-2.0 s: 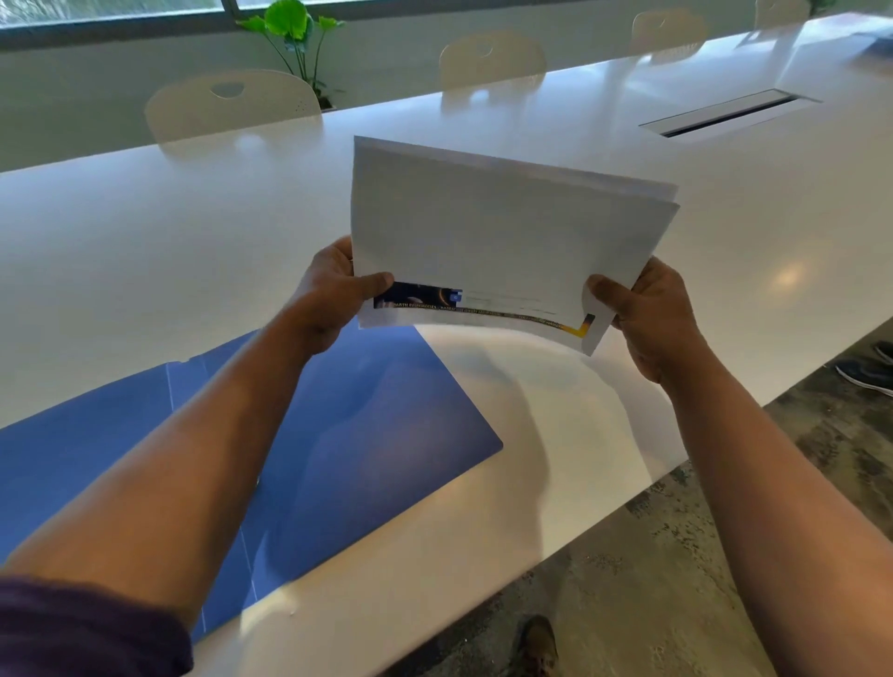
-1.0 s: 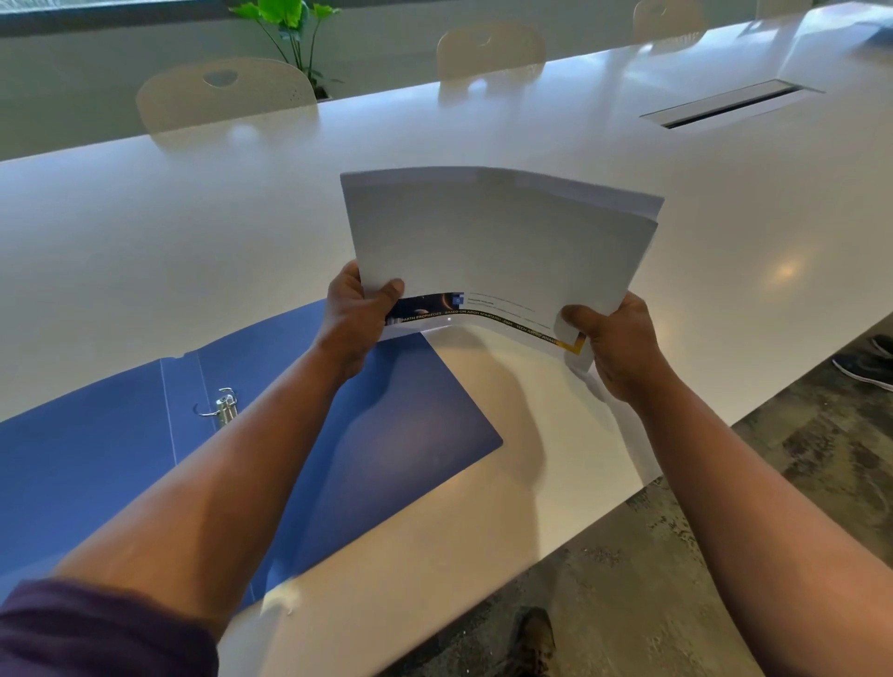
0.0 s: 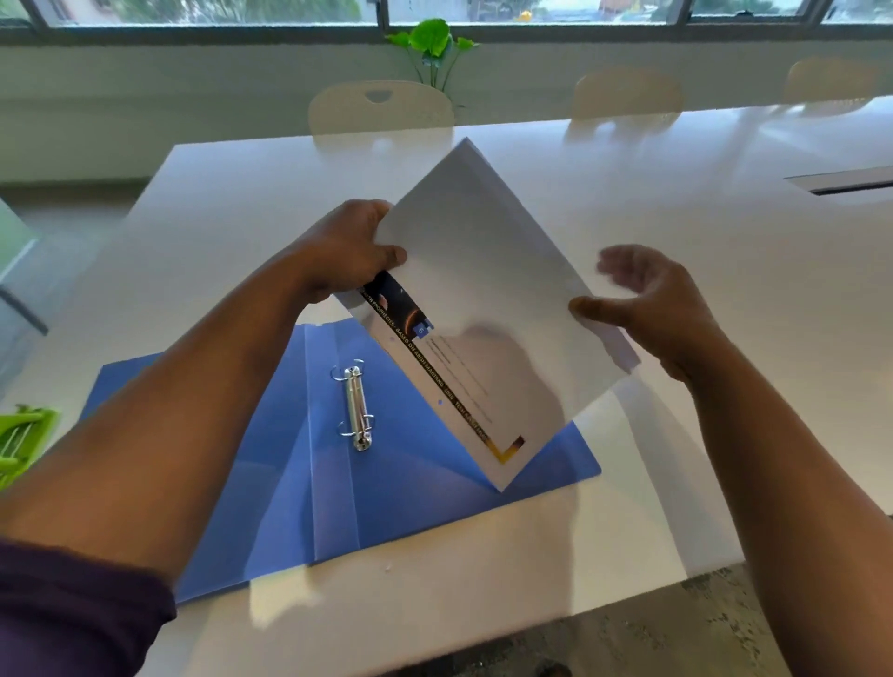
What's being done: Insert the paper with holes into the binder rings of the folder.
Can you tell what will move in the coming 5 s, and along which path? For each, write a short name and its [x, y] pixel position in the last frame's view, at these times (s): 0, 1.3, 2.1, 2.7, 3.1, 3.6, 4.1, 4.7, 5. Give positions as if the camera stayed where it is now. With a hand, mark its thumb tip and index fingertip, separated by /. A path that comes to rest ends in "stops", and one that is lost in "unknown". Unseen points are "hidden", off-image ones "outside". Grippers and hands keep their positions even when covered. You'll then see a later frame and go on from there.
stack of hole-punched printed papers: [481, 310] [419, 348] [426, 357] [433, 361] [435, 358] [443, 395] [419, 312] stops
blue ring binder: [335, 440] [335, 440] [335, 440] [335, 440] [335, 440] [335, 440] [335, 440] [347, 399] [348, 361]
left hand: [400, 255]/[411, 234] [352, 387]/[345, 371] [366, 409]/[356, 385] [348, 353]/[347, 345] [353, 355]/[349, 347] [343, 353]/[342, 349] [339, 397]/[331, 362] [364, 387]/[336, 334] [367, 349]/[334, 309]
right hand: [574, 306]/[599, 260] [478, 336]/[486, 344] [481, 340]/[484, 343] [484, 345]/[484, 346] [487, 345]/[489, 345] [491, 382]/[494, 353] [401, 406]/[393, 366] [377, 377]/[382, 378] [377, 343]/[380, 347]

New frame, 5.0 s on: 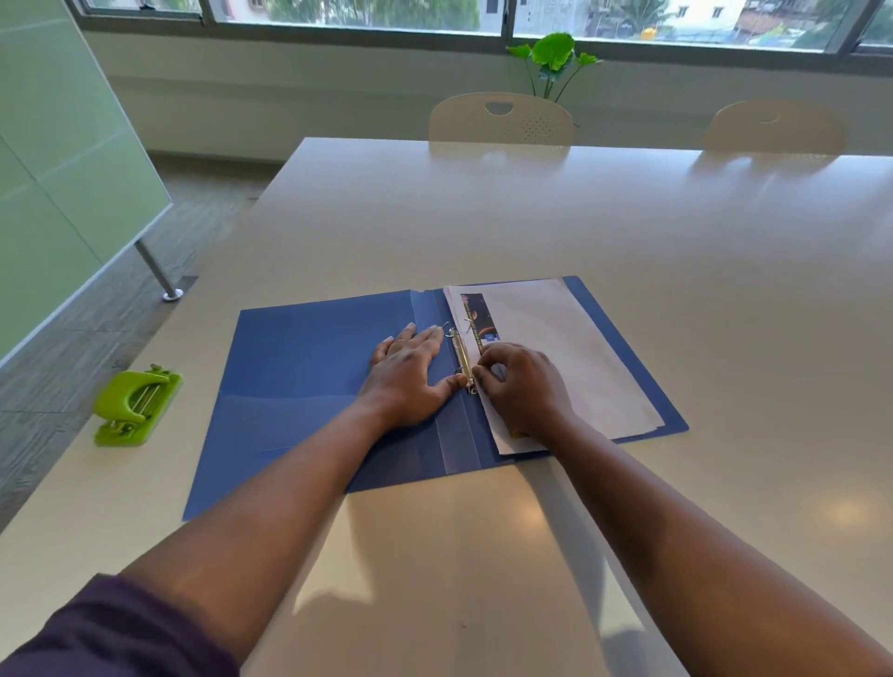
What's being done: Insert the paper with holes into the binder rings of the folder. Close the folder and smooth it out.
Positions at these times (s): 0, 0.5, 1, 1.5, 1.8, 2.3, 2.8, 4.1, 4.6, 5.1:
stack of hole-punched printed papers: [544, 357] [544, 357] [544, 357] [544, 357] [544, 357] [544, 357] [544, 357] [531, 348] [492, 356] [485, 361]
left hand: [465, 373]/[437, 324] [459, 378]/[453, 374] [455, 373]/[454, 377] [469, 373]/[472, 350] [485, 389]/[479, 348] [491, 389]/[478, 346] [496, 387]/[479, 347] [480, 350]/[469, 329] [387, 320]/[396, 330] [358, 340]/[374, 347]
right hand: [477, 368]/[478, 372] [485, 366]/[488, 372] [482, 369]/[490, 376] [481, 370]/[486, 376] [502, 352]/[495, 356] [559, 392]/[612, 367] [591, 391]/[647, 382] [525, 354]/[538, 371] [472, 399]/[468, 397] [601, 388]/[644, 383]

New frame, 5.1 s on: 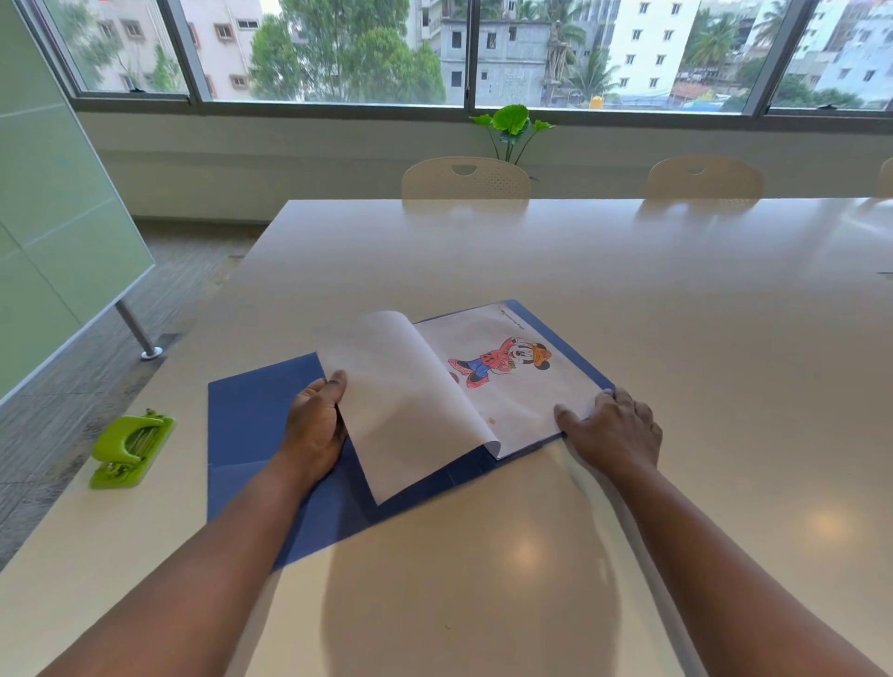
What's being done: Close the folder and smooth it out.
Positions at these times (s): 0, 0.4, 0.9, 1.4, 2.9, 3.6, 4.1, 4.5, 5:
stack of hole-punched printed papers: [458, 387] [458, 384] [455, 384] [452, 387] [449, 391] [447, 392] [439, 397] [437, 400] [444, 395]
left hand: [342, 375]/[357, 380] [341, 372]/[352, 383] [346, 378]/[327, 364] [336, 367]/[336, 368] [305, 394]/[314, 401] [321, 410]/[284, 364] [290, 358]/[328, 374] [317, 393]/[307, 397] [309, 402]/[295, 385]
right hand: [563, 406]/[602, 400] [562, 406]/[574, 387] [505, 351]/[495, 339] [415, 456]/[405, 439] [552, 407]/[553, 390] [493, 362]/[512, 330] [407, 452]/[397, 451] [446, 413]/[445, 409] [542, 405]/[598, 383]

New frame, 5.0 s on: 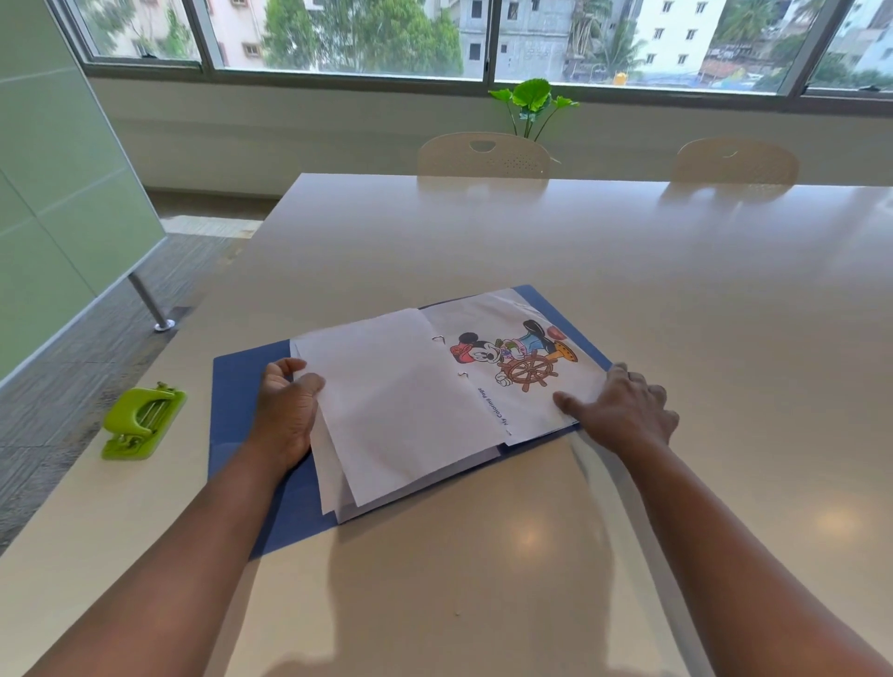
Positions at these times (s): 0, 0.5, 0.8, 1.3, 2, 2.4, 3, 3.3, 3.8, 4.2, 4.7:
stack of hole-punched printed papers: [458, 380] [458, 379] [457, 381] [441, 386] [440, 388] [440, 385] [441, 386] [436, 384] [374, 411] stops
left hand: [320, 381]/[306, 364] [347, 381]/[336, 359] [337, 381]/[336, 360] [309, 353]/[339, 372] [311, 369]/[320, 367] [312, 378]/[309, 369] [312, 382]/[303, 368] [310, 381]/[297, 365] [310, 377]/[318, 370] stops
right hand: [559, 393]/[618, 372] [573, 383]/[600, 377] [571, 328]/[581, 328] [412, 382]/[430, 384] [480, 373]/[487, 370] [549, 403]/[590, 395] [564, 390]/[575, 386] [542, 329]/[552, 337] [394, 400]/[395, 405] [363, 442]/[376, 437] [415, 431]/[426, 398]

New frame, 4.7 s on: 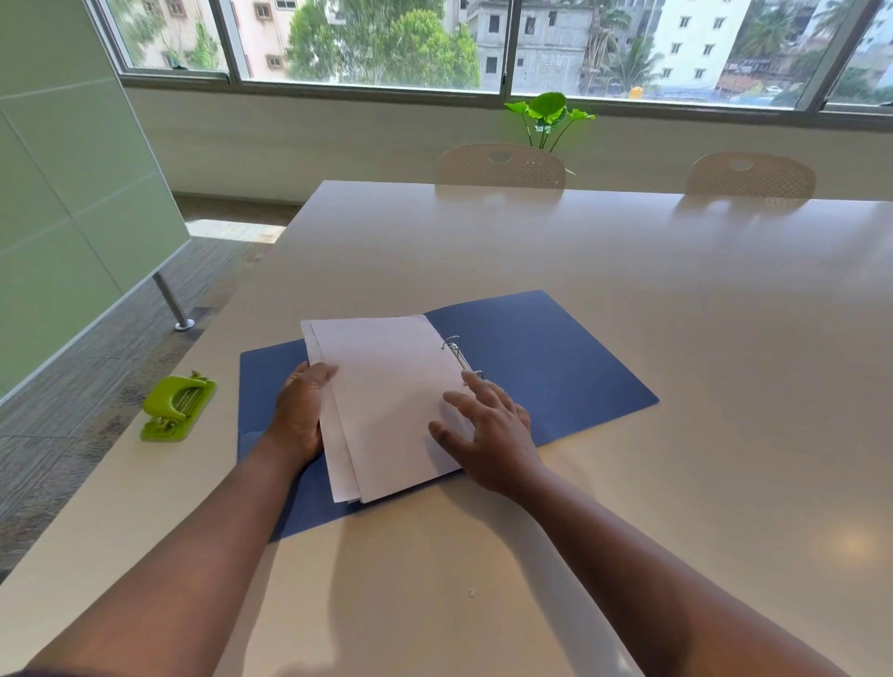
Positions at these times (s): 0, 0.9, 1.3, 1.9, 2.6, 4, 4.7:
stack of hole-punched printed papers: [393, 402] [441, 334] [531, 332] [530, 344] [540, 347] [553, 403] [553, 403]
left hand: [337, 371]/[342, 362] [417, 288]/[422, 287] [474, 364]/[456, 341] [487, 365]/[450, 328] [490, 358]/[457, 329] [477, 407]/[475, 346] [440, 388]/[398, 344]
right hand: [434, 423]/[444, 394] [491, 389]/[485, 353] [551, 371]/[556, 372] [568, 379]/[571, 378] [572, 383]/[576, 380] [468, 395]/[468, 385] [472, 393]/[466, 394]

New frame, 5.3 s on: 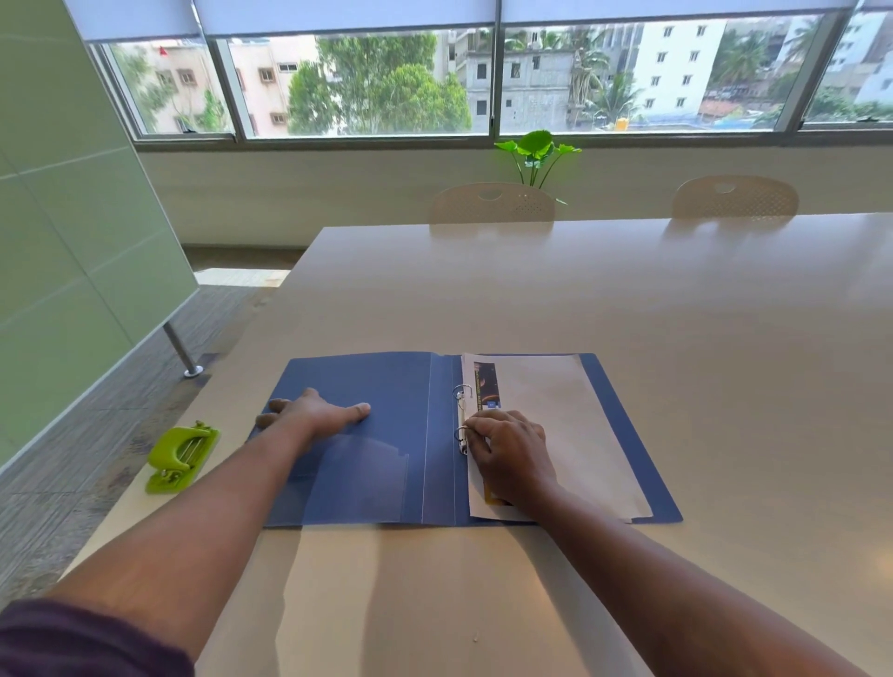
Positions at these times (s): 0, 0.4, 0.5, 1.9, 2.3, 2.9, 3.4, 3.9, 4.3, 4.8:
blue ring binder: [444, 436] [444, 436] [444, 436] [449, 411] [510, 393] [555, 430] [548, 434] [481, 402] [452, 387] [452, 391]
left hand: [370, 410]/[307, 401] [375, 403]/[325, 405] [366, 401]/[326, 403] [347, 263]/[350, 268] [488, 331]/[488, 322] [507, 415]/[468, 383] [492, 408]/[473, 403] [431, 384]/[418, 371] [411, 368]/[399, 359] [410, 371]/[397, 359]
right hand: [474, 427]/[467, 435] [474, 428]/[467, 434] [474, 427]/[468, 435] [462, 418]/[469, 414] [579, 322]/[541, 349] [608, 419]/[627, 433] [581, 442]/[613, 433] [536, 410]/[571, 391] [505, 394]/[526, 395] [503, 394]/[532, 382]

